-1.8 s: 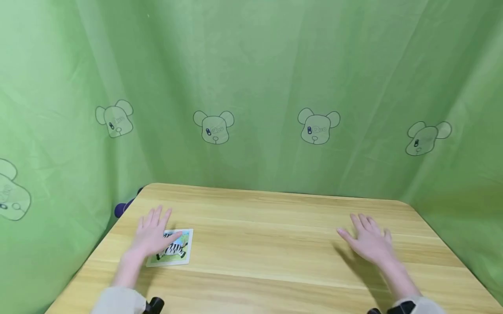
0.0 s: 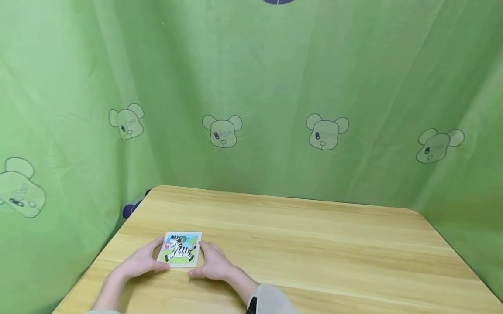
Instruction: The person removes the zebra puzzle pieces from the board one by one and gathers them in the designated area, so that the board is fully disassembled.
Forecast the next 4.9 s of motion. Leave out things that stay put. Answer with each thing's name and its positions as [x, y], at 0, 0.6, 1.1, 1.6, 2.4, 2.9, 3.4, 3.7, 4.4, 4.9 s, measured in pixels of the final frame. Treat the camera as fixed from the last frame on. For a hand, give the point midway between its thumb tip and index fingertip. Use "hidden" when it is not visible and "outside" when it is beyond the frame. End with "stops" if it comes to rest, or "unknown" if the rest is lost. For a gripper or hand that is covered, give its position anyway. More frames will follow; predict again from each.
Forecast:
square wooden puzzle board: [180, 249] [194, 249] [214, 254] [239, 258] [270, 265] [276, 268] stops
blue zebra-face corner piece: [172, 240] [186, 240] [206, 243] [229, 246] [259, 254] [264, 255] [264, 255] [264, 255] [265, 254] [267, 251]
zebra mane and tree piece: [182, 240] [196, 240] [216, 243] [240, 246] [270, 255] [274, 255] stops
sky and foliage corner piece: [192, 240] [206, 241] [226, 244] [250, 247] [281, 256] [285, 257] stops
pink zebra-muzzle piece: [170, 249] [184, 248] [203, 252] [228, 256] [259, 263] [264, 263] stops
striped zebra-body piece: [180, 250] [194, 250] [214, 255] [239, 258] [270, 266] [275, 268] stops
zebra rump and tail piece: [190, 250] [204, 250] [224, 255] [250, 258] [281, 266] [286, 268] stops
zebra front-hoof corner piece: [167, 258] [182, 258] [203, 263] [228, 266] [259, 275] [264, 277] hidden hidden hidden hidden
left hand: [181, 249] [194, 250] [213, 255] [236, 257] [266, 267] [273, 270] [278, 289] stops
right hand: [207, 255] [222, 252] [243, 256] unknown

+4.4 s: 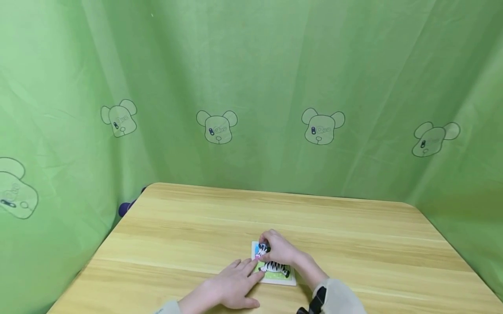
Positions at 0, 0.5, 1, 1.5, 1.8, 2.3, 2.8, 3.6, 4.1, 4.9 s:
blue zebra-face corner piece: [261, 249] [264, 246] [299, 237] [305, 239] stops
right hand: [270, 249] [274, 240] [309, 232] [317, 235] [317, 236] [310, 234] [285, 243] [282, 249] [282, 247] [287, 238]

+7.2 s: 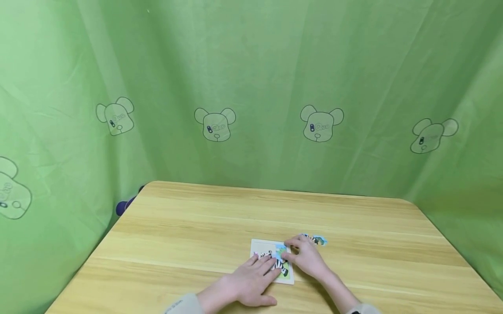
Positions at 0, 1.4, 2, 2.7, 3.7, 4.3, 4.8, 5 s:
sky and foliage corner piece: [281, 250] [282, 249] [296, 243] [332, 240] stops
right hand: [294, 247] [295, 247] [310, 239] [345, 235] [349, 238] [321, 235] [284, 249] [276, 254]

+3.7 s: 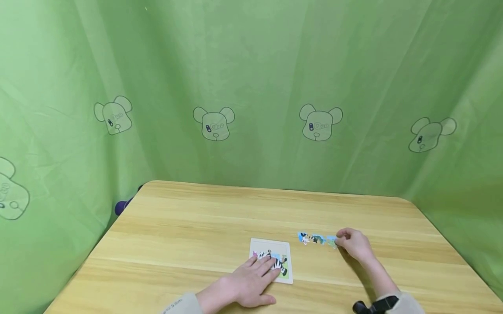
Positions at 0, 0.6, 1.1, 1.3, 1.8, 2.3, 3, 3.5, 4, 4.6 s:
pink zebra-muzzle piece: [259, 255] [259, 255] [259, 255] [259, 255] [258, 256] [258, 254] [282, 245] [304, 250] stops
left hand: [291, 282] [277, 277] [271, 289] stops
right hand: [348, 237] [320, 234] [283, 248] [275, 253] [271, 257] [272, 252] [294, 243] [318, 247] [320, 247] [313, 243]

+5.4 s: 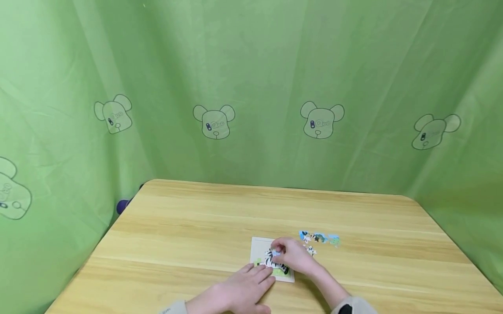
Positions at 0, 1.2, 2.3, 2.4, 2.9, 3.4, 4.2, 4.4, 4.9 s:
striped zebra-body piece: [272, 257] [274, 255] [324, 252] stops
right hand: [283, 252] [288, 246] [336, 246] [336, 246] [336, 245] [319, 241] [293, 255] [292, 256] [292, 250]

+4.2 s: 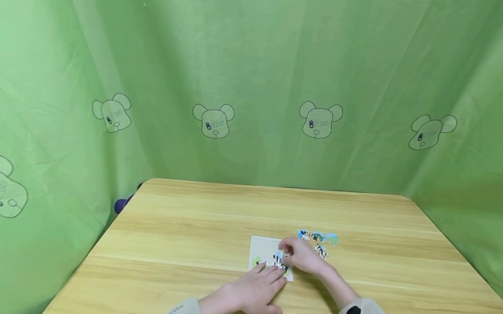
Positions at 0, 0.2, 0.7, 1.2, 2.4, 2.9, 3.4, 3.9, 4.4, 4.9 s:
zebra rump and tail piece: [280, 256] [280, 256] [279, 254] [308, 245] [336, 253] stops
right hand: [292, 253] [291, 255] [291, 249] [319, 242] [349, 248] [350, 248] [334, 239] [300, 239] [271, 257] [271, 263]

